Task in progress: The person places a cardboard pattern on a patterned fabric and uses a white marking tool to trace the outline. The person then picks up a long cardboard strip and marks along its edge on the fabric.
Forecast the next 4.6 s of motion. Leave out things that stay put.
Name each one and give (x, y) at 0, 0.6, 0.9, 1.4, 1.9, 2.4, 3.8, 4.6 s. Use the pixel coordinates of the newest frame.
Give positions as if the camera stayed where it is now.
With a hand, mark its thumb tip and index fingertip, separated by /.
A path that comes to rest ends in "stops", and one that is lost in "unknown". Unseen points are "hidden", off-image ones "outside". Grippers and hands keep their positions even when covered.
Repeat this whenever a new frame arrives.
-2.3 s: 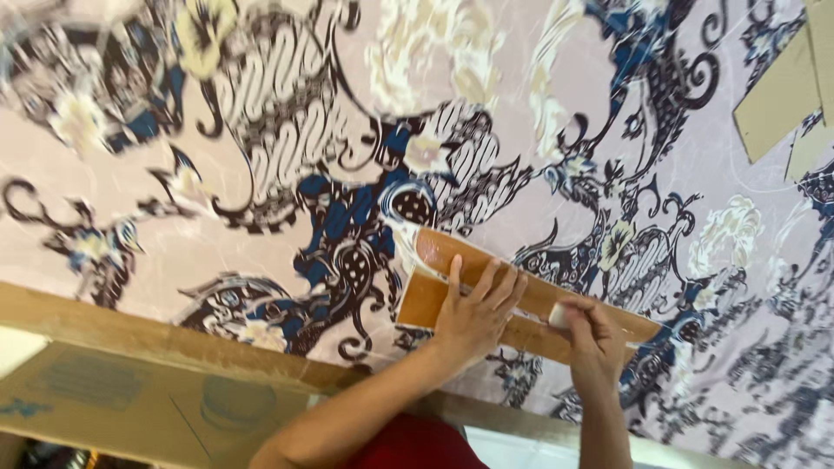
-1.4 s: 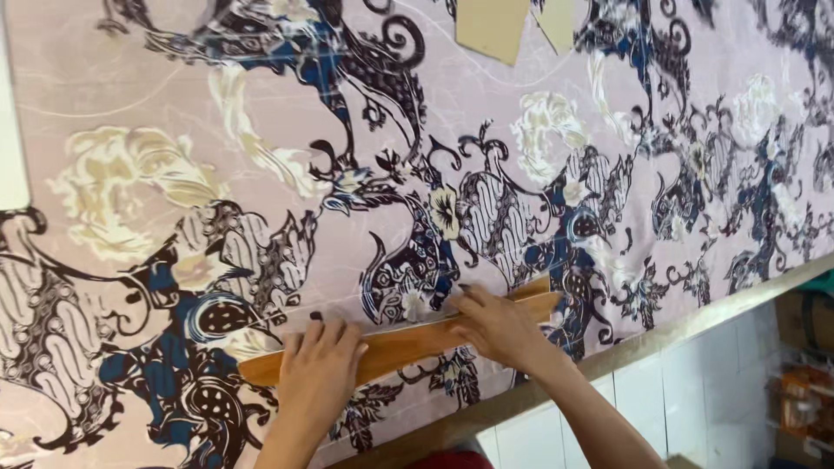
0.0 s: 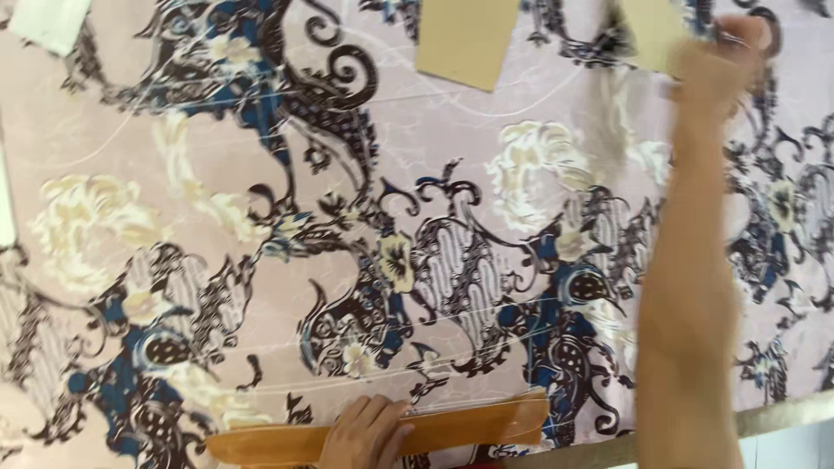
beige cardboard collar pattern: (655, 29) (498, 260) (462, 269) (462, 268) (355, 287) (370, 291) (377, 297) (377, 295)
left hand: (405, 430)/(402, 407) (358, 392)/(355, 336) (292, 338)/(280, 314) (335, 306)/(323, 304) (224, 313)/(210, 315) (241, 314)/(226, 309) (225, 317)/(217, 315) (220, 317)/(198, 313)
right hand: (672, 53)/(699, 36) (401, 365)/(398, 327) (545, 235)/(553, 216) (566, 247)/(593, 227) (506, 266)/(514, 250) (500, 266)/(510, 261) (498, 270)/(505, 270) (503, 272)/(509, 272)

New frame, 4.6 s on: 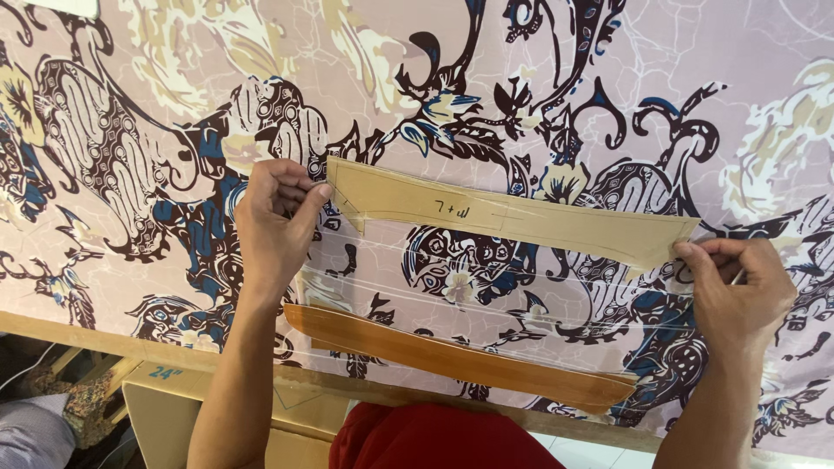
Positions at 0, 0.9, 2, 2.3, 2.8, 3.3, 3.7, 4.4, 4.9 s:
left hand: (326, 187)/(302, 174) (333, 191)/(319, 168) (321, 187)/(306, 165) (332, 181)/(314, 165) (344, 187)/(327, 169) (336, 194)/(318, 183) (338, 194)/(321, 184) (336, 188)/(319, 172) (388, 221)/(403, 202)
right hand: (689, 253)/(696, 256) (688, 261)/(710, 251) (682, 253)/(703, 246) (682, 246)/(690, 249) (693, 249)/(699, 252) (695, 248)/(707, 250) (702, 249)/(733, 249) (688, 259)/(687, 246) (700, 259)/(700, 250)

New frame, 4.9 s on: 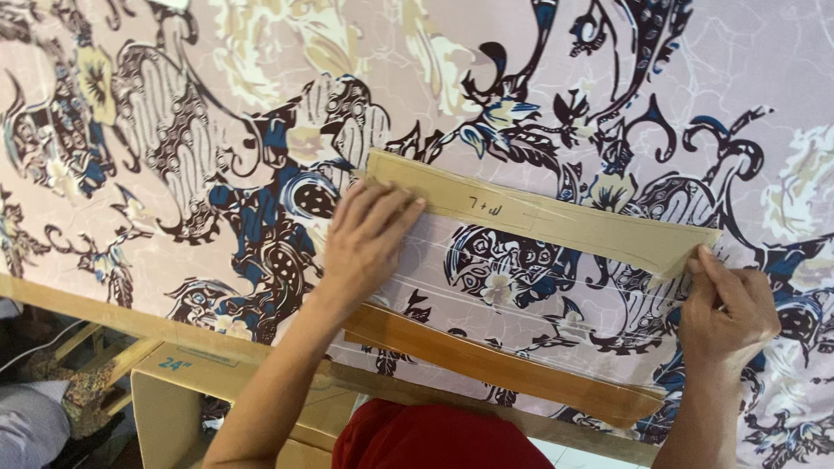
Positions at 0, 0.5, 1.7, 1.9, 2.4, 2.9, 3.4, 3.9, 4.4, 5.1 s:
beige cardboard collar pattern: (532, 218) (513, 199) (521, 192) (523, 195) (527, 195) (521, 191) (496, 188) (506, 189) (514, 194) (516, 192)
white tailor's chalk: hidden (640, 236) (450, 152) (386, 135) (397, 133) (619, 194) (592, 184) (803, 235) (737, 211) (724, 235)
left hand: (403, 218)/(420, 199) (505, 249)/(518, 207) (513, 262)/(514, 223) (511, 266)/(521, 214) (515, 269)/(524, 227) (525, 258)/(539, 211) (609, 295)/(613, 251) (607, 260)/(636, 236) (647, 253)/(676, 221) (649, 251)/(681, 217)
right hand: (702, 265)/(703, 256) (624, 247)/(632, 217) (464, 159)/(463, 152) (406, 142)/(405, 140) (410, 138)/(411, 128) (610, 189)/(623, 191) (615, 194)/(619, 190) (817, 240)/(816, 245) (720, 207)/(756, 190) (739, 241)/(744, 235)

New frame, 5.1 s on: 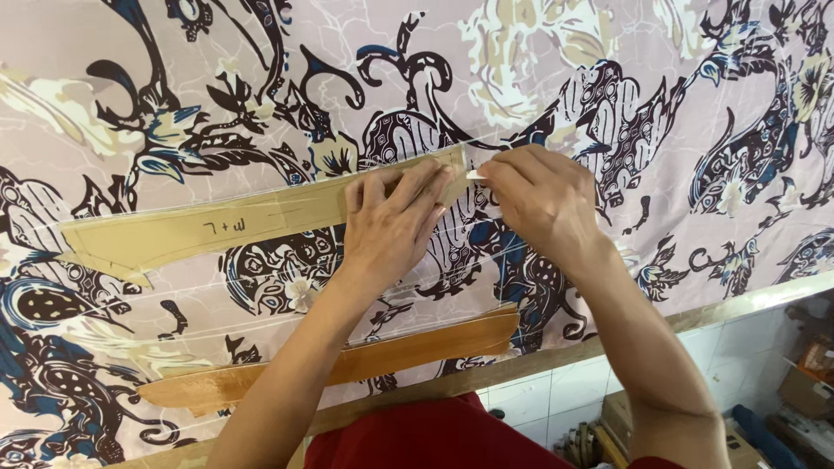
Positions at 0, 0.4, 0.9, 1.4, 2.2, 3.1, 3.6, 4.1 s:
white tailor's chalk: (476, 173) (468, 173) (513, 200) (460, 219) (480, 210) (469, 248) (441, 219) (441, 236)
left hand: (439, 209)/(446, 168) (441, 210)/(449, 169) (433, 210)/(453, 168) (439, 207)/(456, 170) (423, 218)/(453, 175) (372, 219)/(401, 193) stops
right hand: (492, 172)/(488, 167) (493, 170)/(484, 169) (501, 195)/(506, 180) (448, 222)/(470, 190) (468, 205)/(489, 191) (466, 250)/(481, 232) (441, 219)/(449, 204) (442, 244)/(445, 225)

